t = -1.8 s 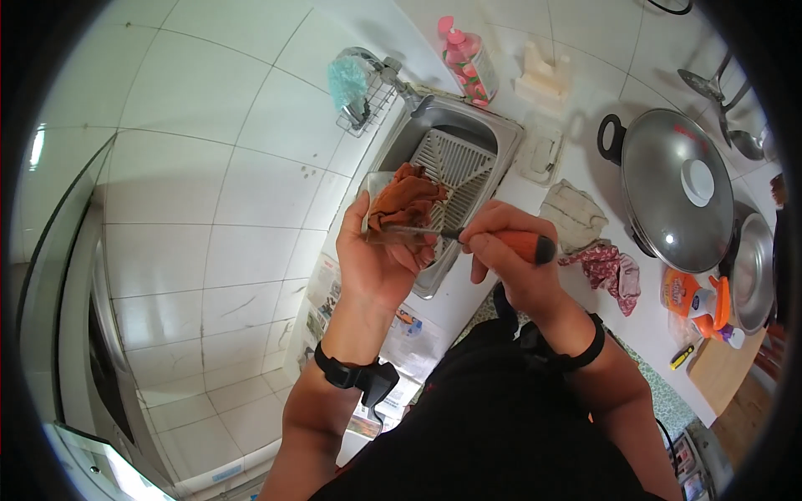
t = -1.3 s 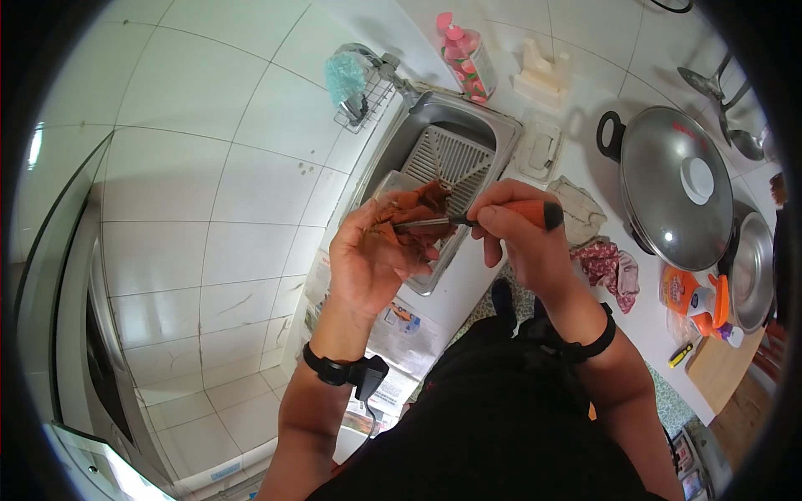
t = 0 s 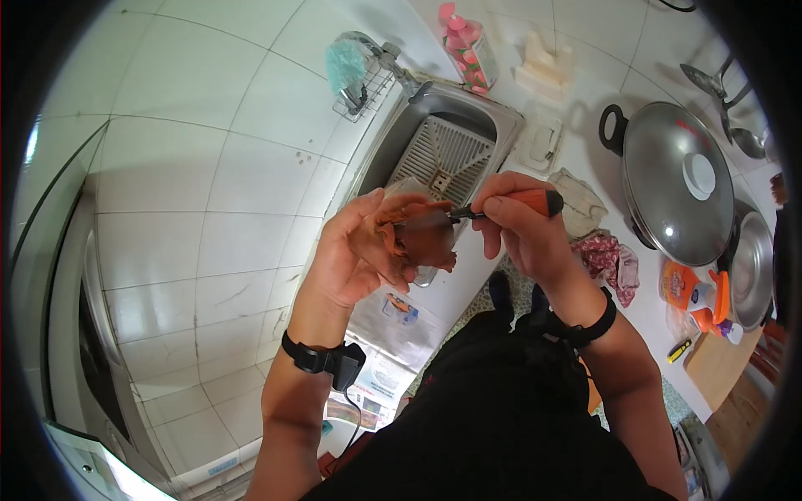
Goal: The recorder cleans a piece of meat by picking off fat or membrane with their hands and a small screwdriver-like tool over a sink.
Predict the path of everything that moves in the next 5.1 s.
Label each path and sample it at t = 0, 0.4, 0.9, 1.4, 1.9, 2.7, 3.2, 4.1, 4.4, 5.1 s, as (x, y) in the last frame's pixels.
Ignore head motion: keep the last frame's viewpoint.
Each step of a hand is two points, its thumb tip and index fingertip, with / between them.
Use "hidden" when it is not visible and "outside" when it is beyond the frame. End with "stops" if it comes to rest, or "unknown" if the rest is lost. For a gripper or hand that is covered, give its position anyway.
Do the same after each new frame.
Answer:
orange-handled screwdriver: (495, 208) (496, 215) (504, 213) (510, 217) (525, 226) (511, 210) (502, 209) (514, 214) (514, 217) (518, 242)
orange-brown cloth: (416, 230) (416, 225) (430, 229) (429, 225) (423, 233) (437, 223) (433, 225) (441, 235) stops
clear plastic container: (396, 218) (391, 217) (407, 214) (401, 216) (393, 219) (409, 214) (406, 217) (415, 225) stops
left hand: (369, 186)/(430, 201) (360, 185)/(430, 198) (388, 185)/(452, 205) (381, 182)/(458, 204) (358, 190)/(438, 198) (383, 191)/(449, 195) (378, 192)/(437, 192) (399, 194)/(453, 208) (401, 202)/(454, 216) (387, 203)/(447, 210)
right hand: (494, 202)/(477, 206) (491, 212)/(476, 213) (502, 205)/(486, 208) (511, 234)/(504, 230) (540, 244)/(528, 235) (511, 188)/(498, 203) (502, 186)/(491, 202) (507, 195)/(500, 211) (520, 194)/(510, 211) (512, 223)/(505, 234)

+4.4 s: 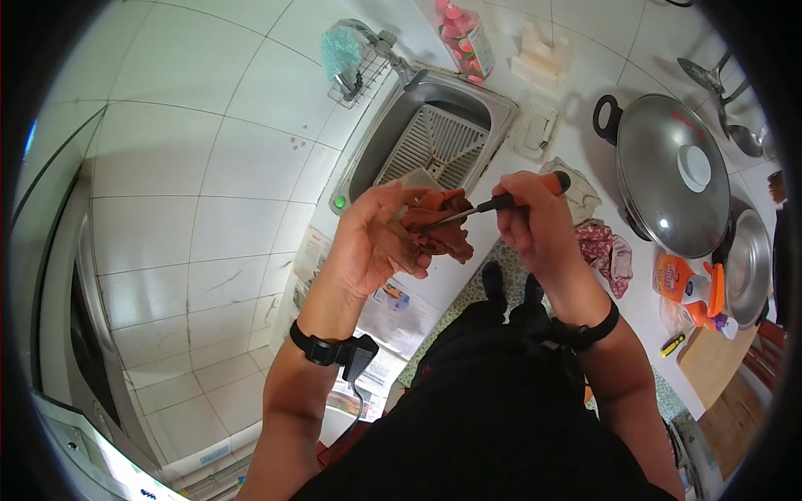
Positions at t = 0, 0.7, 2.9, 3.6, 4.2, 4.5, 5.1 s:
orange-handled screwdriver: (505, 200) (508, 223) (468, 242) (465, 261) (472, 248) (498, 208) (454, 170)
orange-brown cloth: (436, 223) (434, 216) (392, 199) (391, 201) (393, 189) (433, 184) (393, 147)
clear plastic container: (406, 210) (402, 208) (371, 224) (369, 232) (366, 210) (378, 212) (353, 182)
left hand: (391, 183)/(445, 198) (377, 183)/(437, 192) (341, 190)/(396, 183) (337, 193)/(384, 180) (345, 187)/(381, 169) (351, 192)/(395, 179) (316, 174)/(362, 148)
right hand: (512, 177)/(501, 194) (502, 204)/(495, 216) (437, 243)/(438, 238) (437, 256)/(443, 250) (444, 241)/(447, 235) (475, 199)/(473, 200) (438, 162)/(433, 165)

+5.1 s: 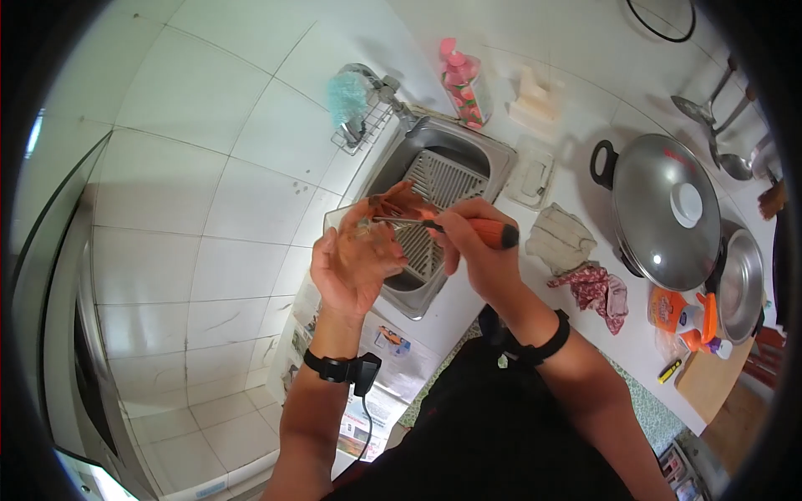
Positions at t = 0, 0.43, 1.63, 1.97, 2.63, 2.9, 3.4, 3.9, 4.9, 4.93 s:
orange-handled screwdriver: (461, 228) (452, 221) (487, 240) (482, 254) (486, 249) (486, 252) (478, 254) (477, 255) (486, 248) (486, 247)
orange-brown cloth: (401, 203) (393, 216) (420, 245) (409, 232) (417, 236) (418, 237) (411, 238) (412, 241) (421, 229) (421, 228)
clear plastic container: (361, 235) (353, 249) (368, 284) (376, 272) (376, 264) (376, 265) (376, 268) (377, 274) (385, 253) (385, 253)
left hand: (325, 227)/(369, 201) (319, 245)/(362, 210) (361, 295)/(395, 258) (357, 273)/(400, 250) (364, 259)/(410, 229) (366, 265)/(409, 229) (374, 262)/(419, 220) (372, 272)/(417, 233) (361, 233)/(415, 223) (362, 232)/(419, 223)
right hand: (446, 220)/(441, 222) (460, 206)/(447, 213) (504, 224)/(489, 231) (478, 247)/(471, 246) (468, 241)/(463, 246) (474, 240)/(468, 248) (473, 248)/(466, 251) (469, 257)/(461, 255) (461, 246)/(457, 246) (462, 243)/(458, 244)

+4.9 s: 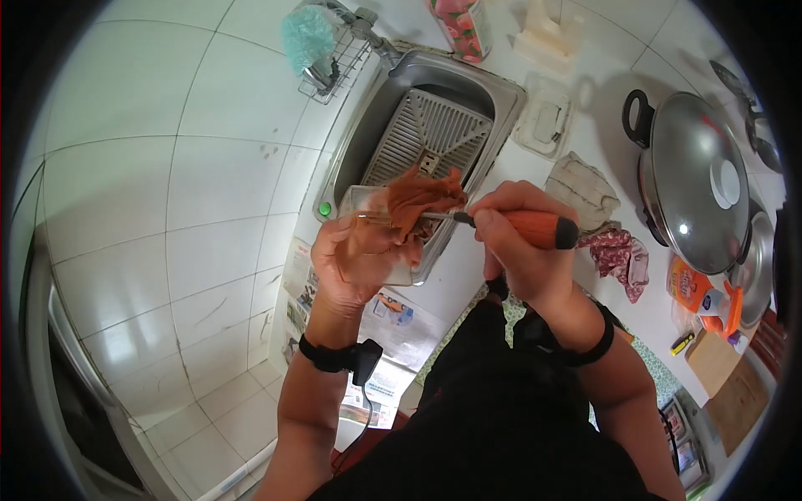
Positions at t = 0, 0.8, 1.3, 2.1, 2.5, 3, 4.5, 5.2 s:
orange-handled screwdriver: (508, 224) (487, 263) (490, 262) (503, 261) (485, 266) (500, 239) (504, 230) (502, 232)
orange-brown cloth: (419, 199) (419, 215) (423, 223) (425, 225) (422, 213) (421, 205) (431, 237) (432, 236)
clear plastic container: (375, 233) (397, 250) (397, 252) (381, 246) (386, 237) (391, 234) (385, 264) (386, 266)
left hand: (341, 212)/(415, 187) (370, 197)/(428, 204) (370, 204)/(427, 219) (346, 208)/(404, 214) (348, 201)/(409, 196) (354, 202)/(415, 200) (377, 292)/(436, 238) (376, 293)/(437, 238)
right hand: (476, 220)/(470, 220) (457, 262)/(456, 253) (465, 260)/(464, 253) (480, 258)/(478, 256) (462, 263)/(463, 256) (488, 237)/(483, 232) (517, 213)/(501, 220) (511, 218)/(499, 224)

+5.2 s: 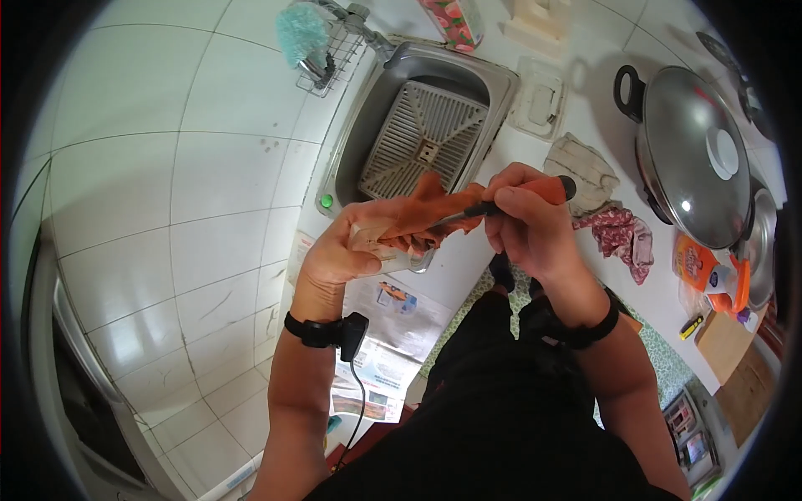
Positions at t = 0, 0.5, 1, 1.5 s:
left hand: (371, 268)/(432, 214) (365, 270)/(416, 223) (368, 261)/(413, 204) (355, 206)/(435, 185)

